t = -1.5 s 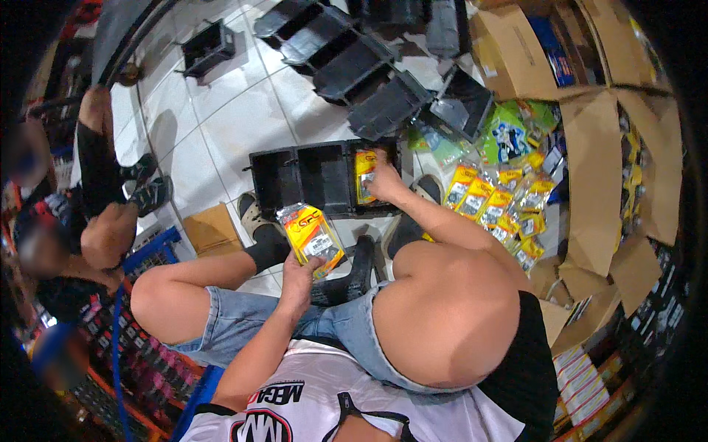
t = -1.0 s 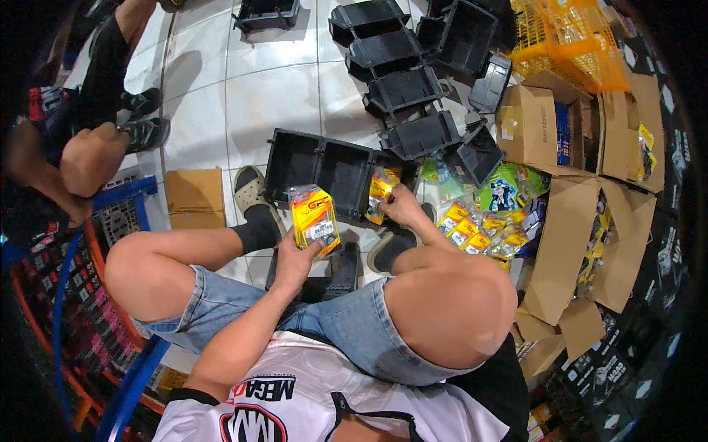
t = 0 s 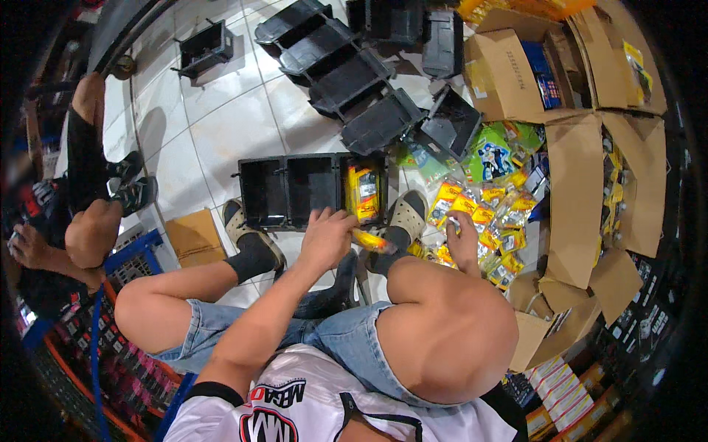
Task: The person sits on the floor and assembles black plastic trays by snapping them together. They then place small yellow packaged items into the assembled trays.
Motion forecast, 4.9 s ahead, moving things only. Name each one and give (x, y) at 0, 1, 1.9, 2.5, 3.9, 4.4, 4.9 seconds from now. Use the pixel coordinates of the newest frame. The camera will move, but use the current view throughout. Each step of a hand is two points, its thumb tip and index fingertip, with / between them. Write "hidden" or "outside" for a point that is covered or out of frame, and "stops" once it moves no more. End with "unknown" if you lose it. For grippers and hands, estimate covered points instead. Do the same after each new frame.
stack of yellow packets: (370, 240) (356, 178) hidden hidden hidden hidden hidden
yellow packet: (482, 217) (475, 222) (373, 186) (361, 182) hidden hidden hidden
yellow packet: hidden hidden (478, 223) (474, 224) (363, 192) (362, 184) (365, 186)
left hand: (349, 235)/(352, 224) (352, 219)/(369, 190) (352, 210)/(354, 183) (364, 203)/(361, 175) (357, 216)/(334, 194) (369, 207)/(360, 178) (364, 204)/(360, 174)
right hand: (448, 225)/(448, 214) (450, 225)/(461, 230) (431, 221)/(445, 216) (463, 223)/(484, 229) (412, 212)/(420, 197) (463, 235)/(471, 232) (468, 220)/(476, 224)

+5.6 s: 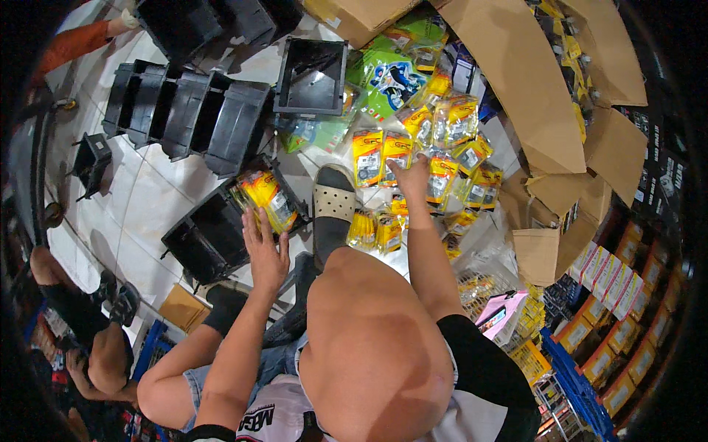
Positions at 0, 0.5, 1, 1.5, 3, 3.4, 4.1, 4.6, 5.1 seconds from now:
bunch of yellow GPC packets: (396, 157) (408, 163) (358, 148) (291, 199) (254, 299) (71, 327) (98, 393) (103, 393) (108, 395)
bundle of yellow packets: (440, 179) (440, 179) (440, 179) (440, 179) (343, 166) (246, 43) (301, 156) (290, 171) (265, 182)
left hand: (282, 234)/(260, 209) (281, 239)/(258, 214) (285, 239)/(262, 212) (287, 210)/(281, 195) (272, 296)/(259, 285) (78, 336)/(73, 309) (102, 418)/(89, 393) (104, 404)/(94, 380) (108, 400)/(98, 377)
right hand: (391, 162)/(417, 155) (400, 165)/(415, 155) (352, 168)/(365, 149) (305, 214)/(311, 197) (368, 177)/(345, 147) (244, 101)/(263, 22) (302, 178)/(307, 157) (296, 185)/(306, 163) (268, 198)/(272, 171)

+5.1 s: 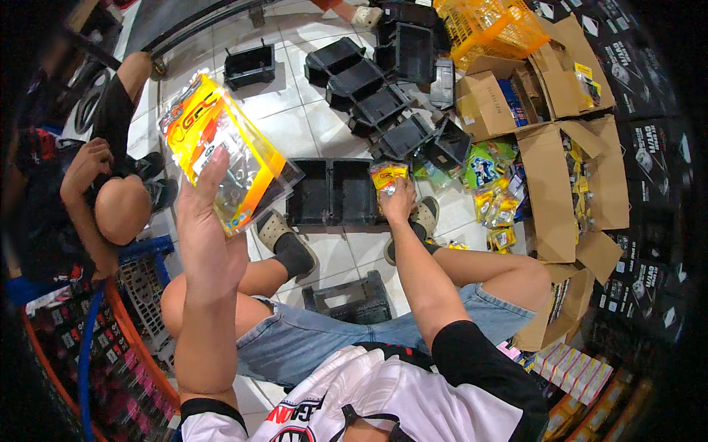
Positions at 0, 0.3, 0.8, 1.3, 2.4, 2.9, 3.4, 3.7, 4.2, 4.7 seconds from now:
bunch of yellow GPC packets: (225, 152) (231, 154) (245, 147) (245, 148) (239, 146) (239, 153) (244, 148) (256, 157) (287, 145) (349, 181)
left hand: (213, 157)/(220, 138) (221, 157)/(228, 140) (240, 150)/(243, 133) (237, 152)/(240, 134) (231, 150)/(232, 142) (223, 158)/(230, 150) (231, 152)/(234, 144) (245, 163)/(246, 156) (282, 148)/(276, 140) (361, 196)/(347, 179)
right hand: (382, 194)/(397, 179) (379, 194)/(391, 178) (374, 201)/(380, 187) (410, 186)/(415, 181) (382, 201)/(389, 181) (375, 189)/(384, 171) (376, 188)/(381, 171) (376, 196)/(383, 176) (373, 196)/(379, 175) (390, 191)/(369, 181)

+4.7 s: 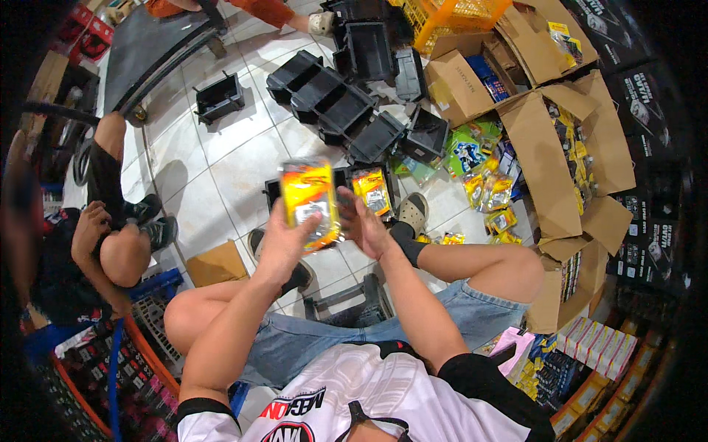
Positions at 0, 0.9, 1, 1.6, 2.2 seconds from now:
bunch of yellow GPC packets: (310, 203) (387, 188) (382, 191) (375, 188) (372, 186)
left hand: (321, 216)/(310, 201) (352, 325)/(367, 295) (352, 325)/(367, 295) (347, 320)/(362, 292) (348, 328)/(360, 288)
right hand: (360, 201)/(342, 193) (396, 201)/(409, 184) (396, 199)/(410, 182) (367, 210)/(370, 184) (360, 198)/(360, 181)

